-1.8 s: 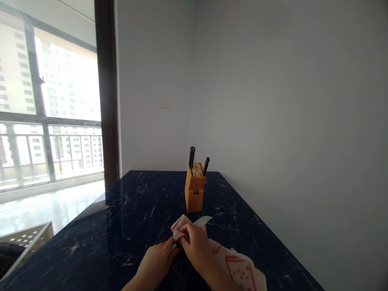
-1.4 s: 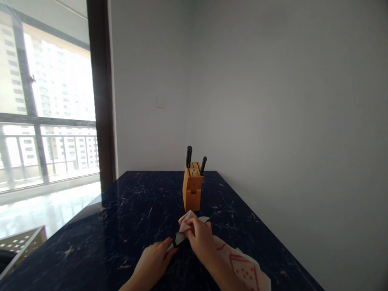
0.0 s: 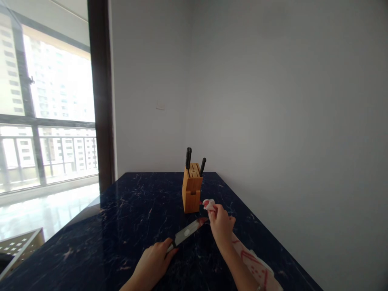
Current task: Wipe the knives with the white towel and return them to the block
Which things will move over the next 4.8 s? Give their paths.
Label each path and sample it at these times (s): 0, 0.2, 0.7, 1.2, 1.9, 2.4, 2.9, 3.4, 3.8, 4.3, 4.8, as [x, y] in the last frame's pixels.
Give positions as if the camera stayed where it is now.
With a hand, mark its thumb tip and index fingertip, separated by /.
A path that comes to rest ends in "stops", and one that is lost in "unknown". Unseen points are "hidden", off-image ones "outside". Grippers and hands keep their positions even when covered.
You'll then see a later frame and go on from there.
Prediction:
white towel with red pattern: [242, 254] [232, 252] [231, 252] [225, 255] [226, 255] [226, 255] [223, 254] [239, 254] [235, 254] [222, 253] [226, 255]
left hand: [175, 247]/[173, 250] [175, 247]/[173, 250] [175, 247]/[174, 250] [174, 247]/[174, 250] [175, 247]/[174, 250] [175, 246]/[174, 250] [174, 247]/[174, 249] [175, 246]/[173, 247] [174, 246]/[172, 247] [172, 246]/[172, 242] [173, 246]/[171, 247]
right hand: [213, 211]/[213, 208] [198, 220]/[195, 217] [197, 222]/[193, 221] [187, 230]/[183, 229] [188, 225]/[186, 225] [188, 230]/[184, 229] [186, 230]/[183, 230] [207, 218]/[206, 217] [203, 215]/[202, 214] [181, 238]/[178, 237] [189, 235]/[182, 223]

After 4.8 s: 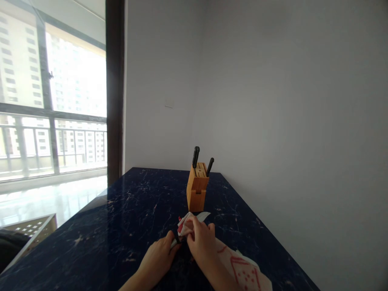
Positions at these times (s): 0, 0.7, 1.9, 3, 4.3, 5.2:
white towel with red pattern: [230, 258] [232, 260] [225, 253] [220, 251] stops
left hand: [177, 243]/[175, 244] [179, 248]/[179, 236] [176, 241]/[175, 238] [177, 242]/[176, 237] [177, 242]/[176, 234] [177, 243]/[177, 234]
right hand: [193, 233]/[187, 222] [197, 223]/[197, 222] [189, 234]/[185, 229] [186, 232]/[179, 228] [186, 238]/[178, 239] [185, 234]/[179, 234]

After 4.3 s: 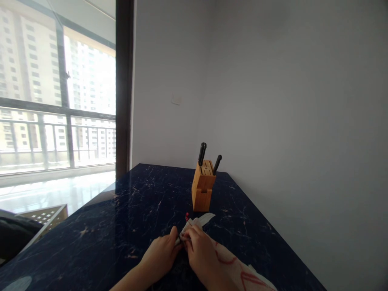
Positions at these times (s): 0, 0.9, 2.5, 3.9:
white towel with red pattern: [227, 258] [226, 258] [244, 254] hidden
large knife with steel and black handle: [192, 229] [192, 231] [191, 225] [164, 225]
left hand: [180, 242]/[180, 233] [180, 243]/[181, 233] [180, 239]/[180, 234] [175, 220]/[171, 229]
right hand: [190, 239]/[182, 239] [189, 234]/[183, 234] [214, 222]/[208, 222] unknown

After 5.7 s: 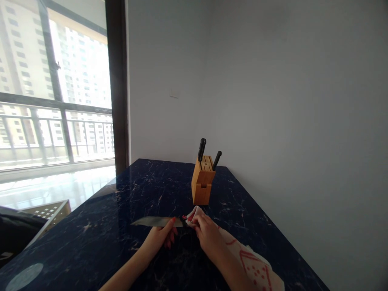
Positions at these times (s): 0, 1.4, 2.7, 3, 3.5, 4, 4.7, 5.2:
white towel with red pattern: [238, 250] [247, 247] [236, 248] [243, 246] [233, 247] [209, 247] stops
large knife with steel and black handle: [165, 221] [173, 219] [171, 220] [171, 219] [162, 208] [179, 213] [235, 164] [232, 161]
left hand: [177, 218]/[176, 232] [171, 212]/[176, 208] [177, 217]/[178, 215] [173, 217]/[175, 213] [159, 208]/[162, 201] [170, 212]/[177, 205] [179, 225]/[185, 228] [179, 225]/[184, 226]
right hand: [198, 227]/[193, 226] [206, 221]/[203, 216] [198, 233]/[189, 232] [204, 233]/[198, 232] [193, 231]/[188, 223] [195, 222]/[193, 211] [248, 160]/[246, 161] [242, 156]/[243, 158]

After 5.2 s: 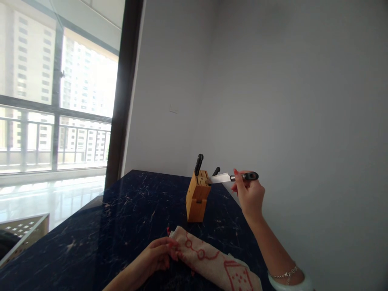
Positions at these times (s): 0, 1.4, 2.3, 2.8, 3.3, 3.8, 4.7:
white towel with red pattern: [213, 260] [213, 260] [213, 260] [213, 260] [213, 260] [213, 260] [236, 272]
large knife with steel and black handle: [228, 178] [208, 183] stops
small black-handled knife: [216, 172] hidden [216, 170] [241, 154] [184, 211] [159, 222] [173, 228]
left hand: [174, 244]/[179, 245] [174, 246]/[178, 247] [172, 246]/[177, 246] [172, 246]/[177, 246] [174, 242]/[181, 239] [167, 229]/[171, 232] [173, 238]/[173, 250]
right hand: [236, 174]/[237, 175] [205, 165]/[210, 171] [212, 168]/[212, 175] [254, 139]/[249, 145] [199, 220]/[198, 224] [183, 246]/[179, 245] [199, 242]/[199, 239]

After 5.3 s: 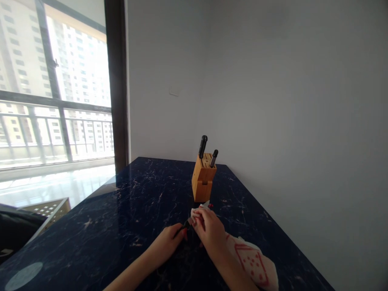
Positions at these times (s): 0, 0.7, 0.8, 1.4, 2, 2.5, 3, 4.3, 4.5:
white towel with red pattern: [238, 251] [237, 248] [237, 248] [236, 256] [246, 259] [247, 264] [242, 262] [247, 267] [249, 268]
right hand: [200, 219]/[194, 214] [198, 218]/[193, 215] [198, 217]/[193, 214] [195, 220]/[191, 216] [211, 207]/[210, 206] [212, 208]/[211, 207] [215, 207]/[215, 204] [200, 217]/[196, 214] [199, 218]/[195, 215]

